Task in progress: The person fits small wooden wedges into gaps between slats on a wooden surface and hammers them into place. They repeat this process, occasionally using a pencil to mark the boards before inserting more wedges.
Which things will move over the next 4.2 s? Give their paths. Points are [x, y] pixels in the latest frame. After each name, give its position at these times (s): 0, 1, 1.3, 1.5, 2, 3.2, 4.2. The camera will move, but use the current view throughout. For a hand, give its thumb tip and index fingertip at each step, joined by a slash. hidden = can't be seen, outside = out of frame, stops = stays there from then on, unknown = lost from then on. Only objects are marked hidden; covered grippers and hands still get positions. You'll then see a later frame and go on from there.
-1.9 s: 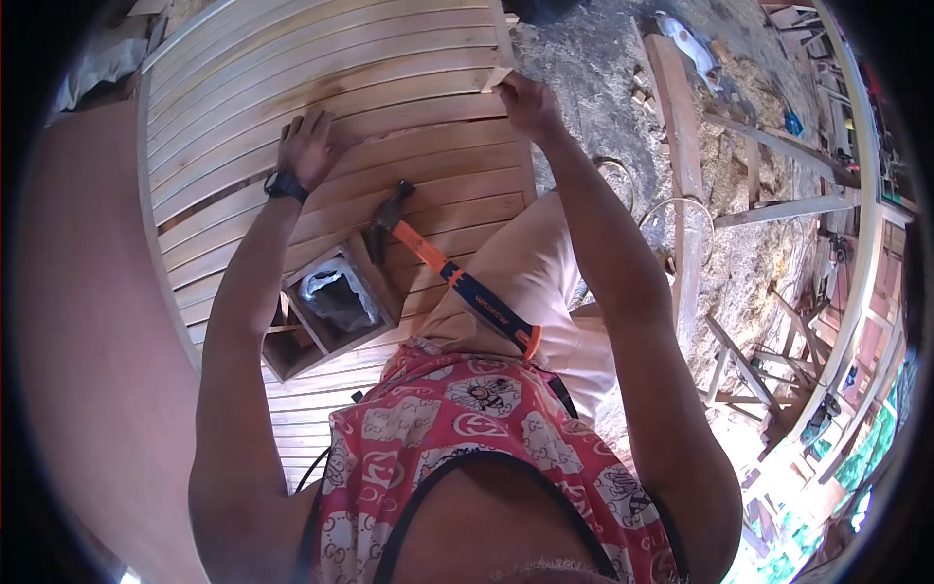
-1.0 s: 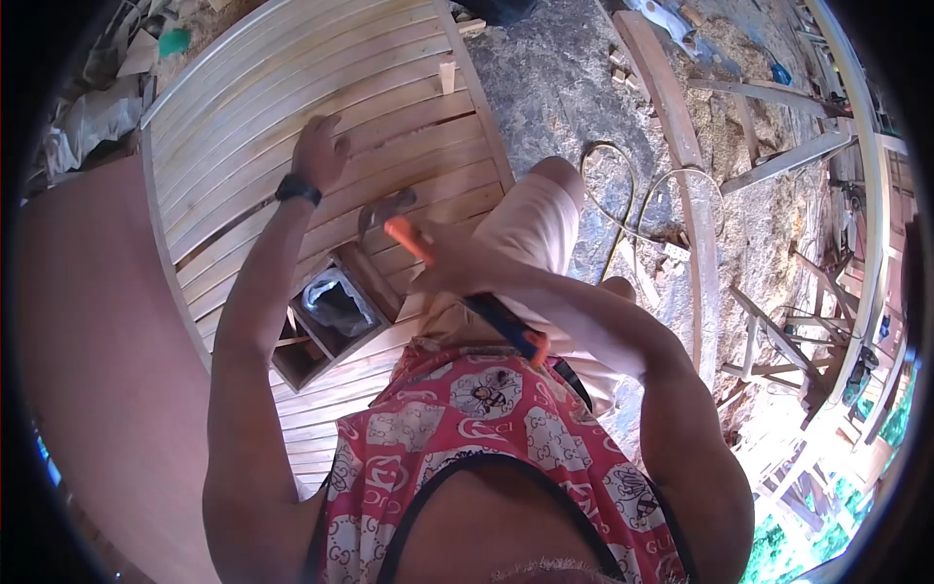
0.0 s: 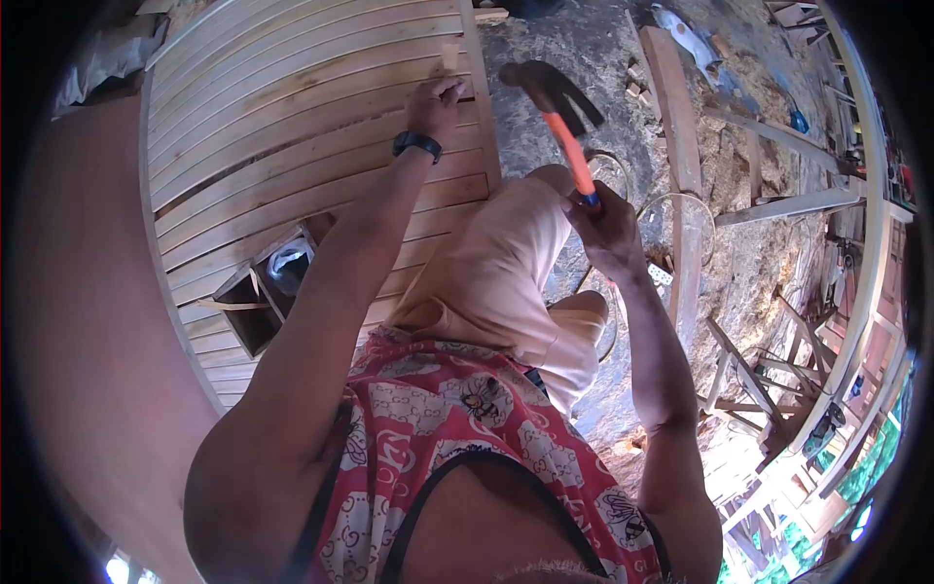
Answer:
orange and blue claw hammer: [575, 164] [543, 123] [584, 158] [579, 164] [558, 153] [552, 121] [584, 108]
left hand: [460, 85]/[458, 81] [459, 87]/[462, 83] [424, 99]/[413, 79] [427, 98]/[416, 80] [436, 99]/[427, 79] [442, 99]/[433, 85] [442, 102]/[436, 86]
right hand: [566, 202]/[577, 208] [543, 144]/[566, 156] [574, 187]/[589, 204] [571, 196]/[582, 212] [559, 182]/[571, 192] [538, 143]/[552, 143] [547, 132]/[565, 142]

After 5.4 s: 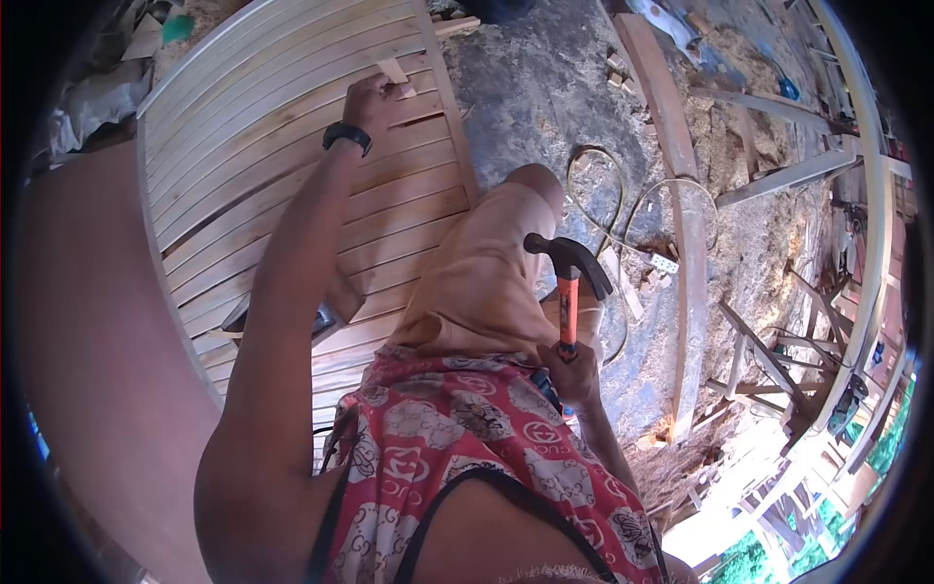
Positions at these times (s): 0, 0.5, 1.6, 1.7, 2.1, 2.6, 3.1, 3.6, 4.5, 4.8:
orange and blue claw hammer: [568, 314] [567, 312] [542, 301] [535, 298] [462, 280] [394, 247] [368, 248] [364, 247] [392, 246] [385, 246]
thin wooden wedge: [395, 74] [400, 79] [218, 278] [211, 270] [192, 239] [132, 258] [141, 236] stops
left hand: [409, 87]/[399, 87] [413, 90]/[400, 89] [231, 287]/[231, 281] [222, 277]/[219, 269] [203, 249]/[201, 248] [142, 240]/[144, 243] [149, 222]/[151, 227] [159, 227]/[155, 232] [309, 303]/[310, 304] [311, 297]/[313, 298]
right hand: [542, 349]/[552, 364] [543, 348]/[548, 358] [521, 345]/[528, 350] [518, 346]/[522, 350] [454, 320]/[463, 296] [397, 282]/[405, 252] [383, 297]/[376, 252] [377, 290]/[371, 247] [393, 279]/[394, 234] [388, 277]/[388, 233]

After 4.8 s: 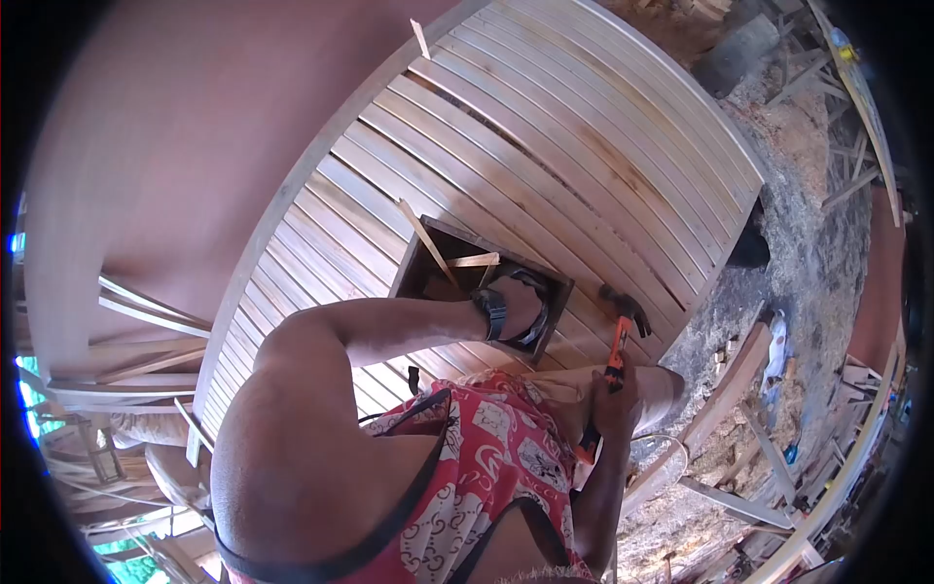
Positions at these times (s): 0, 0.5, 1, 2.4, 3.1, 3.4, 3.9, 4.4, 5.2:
orange and blue claw hammer: [616, 358] [619, 365] [641, 359] [507, 126] [479, 80] [455, 70] [455, 85] [488, 101] [469, 75]
left hand: [527, 313]/[519, 310] [517, 230]/[523, 226] [421, 67]/[417, 66] [417, 65]/[417, 65] [424, 65]/[420, 62] [424, 66]/[423, 62] [420, 67]/[424, 63] [415, 82]/[413, 65] [417, 86]/[413, 63]
right hand: [597, 375]/[623, 352] [604, 376]/[630, 354] [646, 366]/[633, 357] [496, 181]/[515, 183] [475, 115]/[494, 118] [446, 95]/[472, 103] [450, 103]/[473, 112] [486, 133]/[510, 145] [456, 97]/[473, 103]

